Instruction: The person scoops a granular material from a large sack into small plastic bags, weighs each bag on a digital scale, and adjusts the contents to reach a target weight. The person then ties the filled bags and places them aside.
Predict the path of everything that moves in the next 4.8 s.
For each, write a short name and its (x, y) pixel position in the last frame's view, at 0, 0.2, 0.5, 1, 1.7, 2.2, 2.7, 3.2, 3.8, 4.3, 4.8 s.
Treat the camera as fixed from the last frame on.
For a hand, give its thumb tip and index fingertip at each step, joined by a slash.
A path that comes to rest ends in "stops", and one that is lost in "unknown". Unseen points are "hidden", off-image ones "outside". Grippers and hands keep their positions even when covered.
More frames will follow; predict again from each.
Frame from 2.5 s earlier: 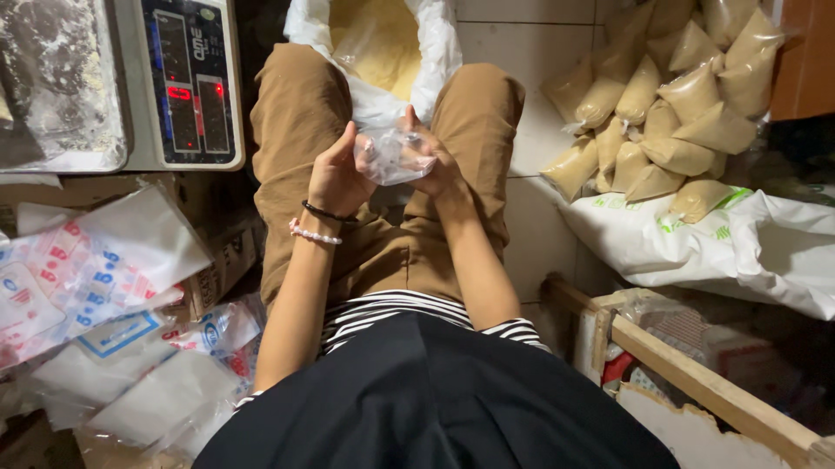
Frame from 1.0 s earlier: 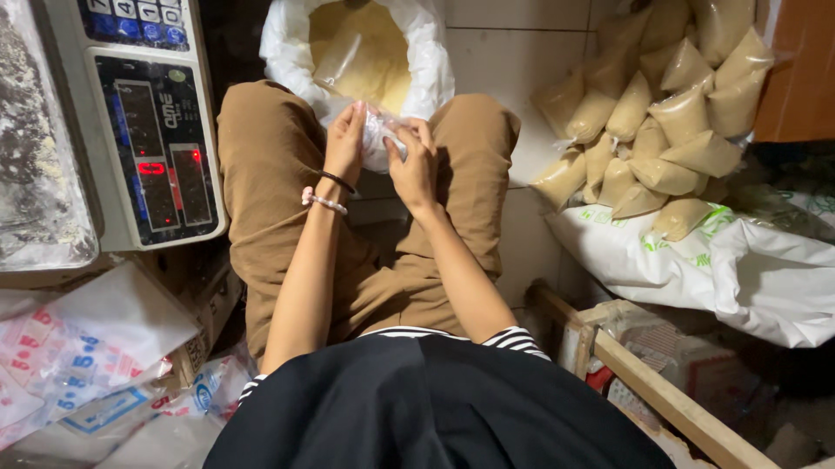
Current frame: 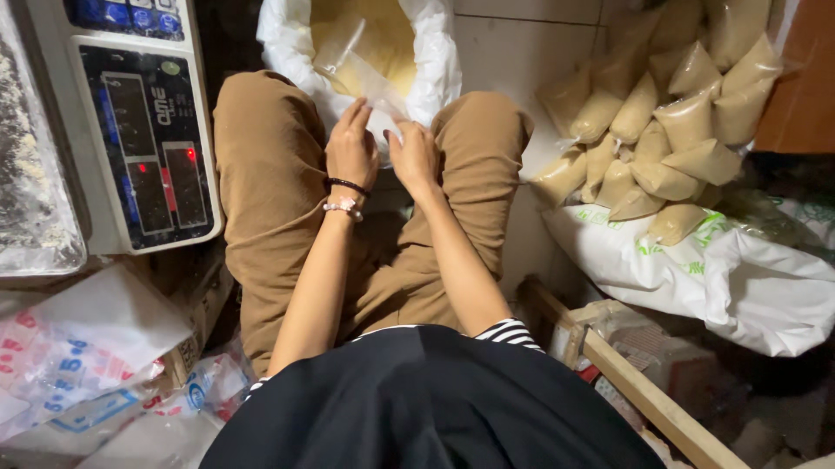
small clear plastic bag: (378, 104) (371, 100) (343, 63) (346, 49) (338, 51) (338, 56) (338, 57) (337, 60) (346, 67) (356, 94) (357, 99)
clear plastic scoop cup: (339, 44) (339, 44) (339, 44) (339, 44) (339, 44) (365, 43) (391, 41) (389, 36) (387, 44) (360, 60) (349, 62)
left hand: (374, 111)/(378, 72) (367, 101)/(356, 53) (333, 54)/(316, 1) (325, 45)/outside (334, 62)/outside (329, 61)/outside (326, 60)/outside (329, 65)/(308, 1) (336, 79)/(323, 19) (356, 123)/(359, 80) (357, 119)/(358, 75)
right hand: (383, 121)/(389, 99) (377, 130)/(367, 98) (386, 82)/(386, 77) (328, 137)/(325, 126) (294, 62)/(284, 20) (361, 58)/(351, 7) (383, 62)/(349, 1) (363, 58)/(345, 20) (352, 60)/outside (336, 70)/outside (328, 37)/(362, 5)

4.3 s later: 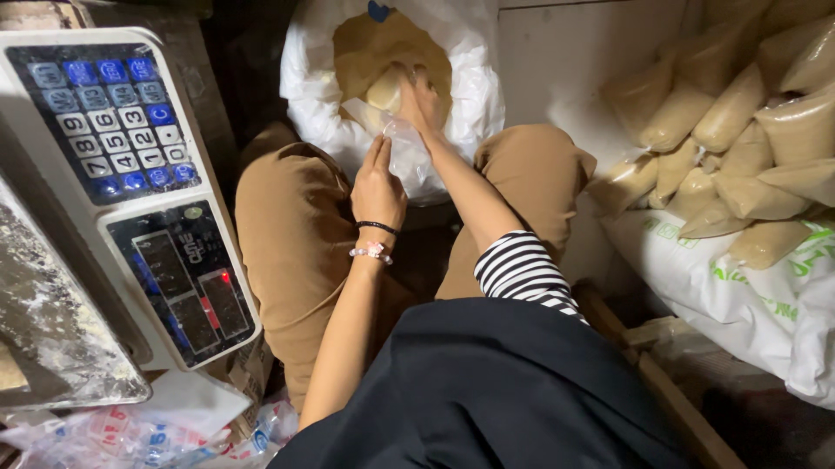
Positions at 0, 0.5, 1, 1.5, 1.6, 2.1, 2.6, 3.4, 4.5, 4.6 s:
clear plastic scoop cup: (393, 89) (380, 96) (394, 82) (420, 86) (425, 92) (458, 138) (451, 163) (451, 147) stops
left hand: (390, 165)/(391, 118) (391, 162)/(389, 115) (381, 149)/(365, 92) (383, 135)/(369, 80) (384, 136)/(379, 86) (385, 132)/(375, 73) (385, 138)/(389, 81) (381, 135)/(389, 79) (379, 133)/(384, 69) (379, 133)/(383, 70)
right hand: (368, 96)/(378, 17) (356, 72)/(393, 22) (405, 71)/(419, 31) (444, 68)/(437, 37) (454, 78)/(445, 46) (487, 131)/(484, 95) (475, 147)/(471, 121) (461, 137)/(468, 113) (451, 141)/(464, 111) (450, 140)/(465, 110)

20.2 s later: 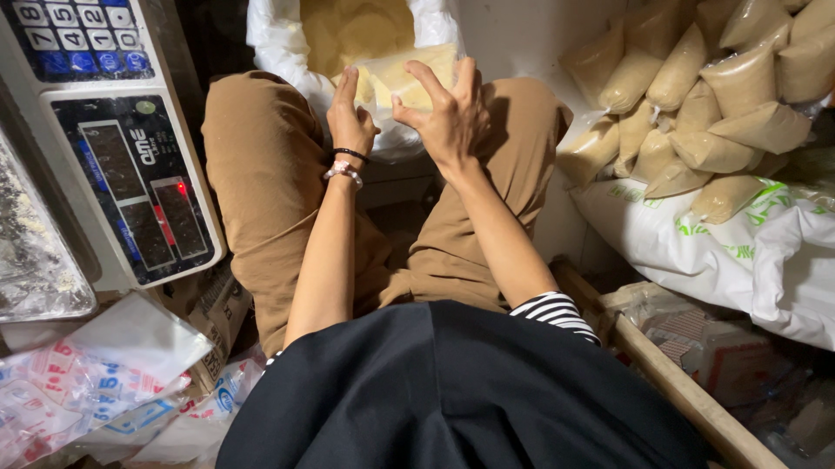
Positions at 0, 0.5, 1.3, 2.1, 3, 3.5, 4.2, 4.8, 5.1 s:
small clear plastic bag: (365, 91) (365, 92) (365, 92) (366, 94) (367, 93) (370, 85) (348, 84) (356, 94) (358, 101)
clear plastic scoop cup: (410, 78) (408, 79) (408, 77) (407, 79) (406, 79) (436, 54) (387, 27) stops
left hand: (364, 91)/(357, 23) (364, 91)/(358, 22) (365, 92)/(357, 20) (365, 91)/(359, 23) (366, 97)/(360, 32) (367, 94)/(356, 18) (343, 86)/(313, 9) (354, 112)/(331, 50) (357, 125)/(334, 67)
right hand: (393, 101)/(408, 59) (387, 101)/(403, 59) (387, 104)/(402, 61) (380, 111)/(390, 60) (378, 103)/(390, 53) (417, 65)/(449, 22) (363, 61)/(333, 1) (348, 21)/outside (356, 45)/outside

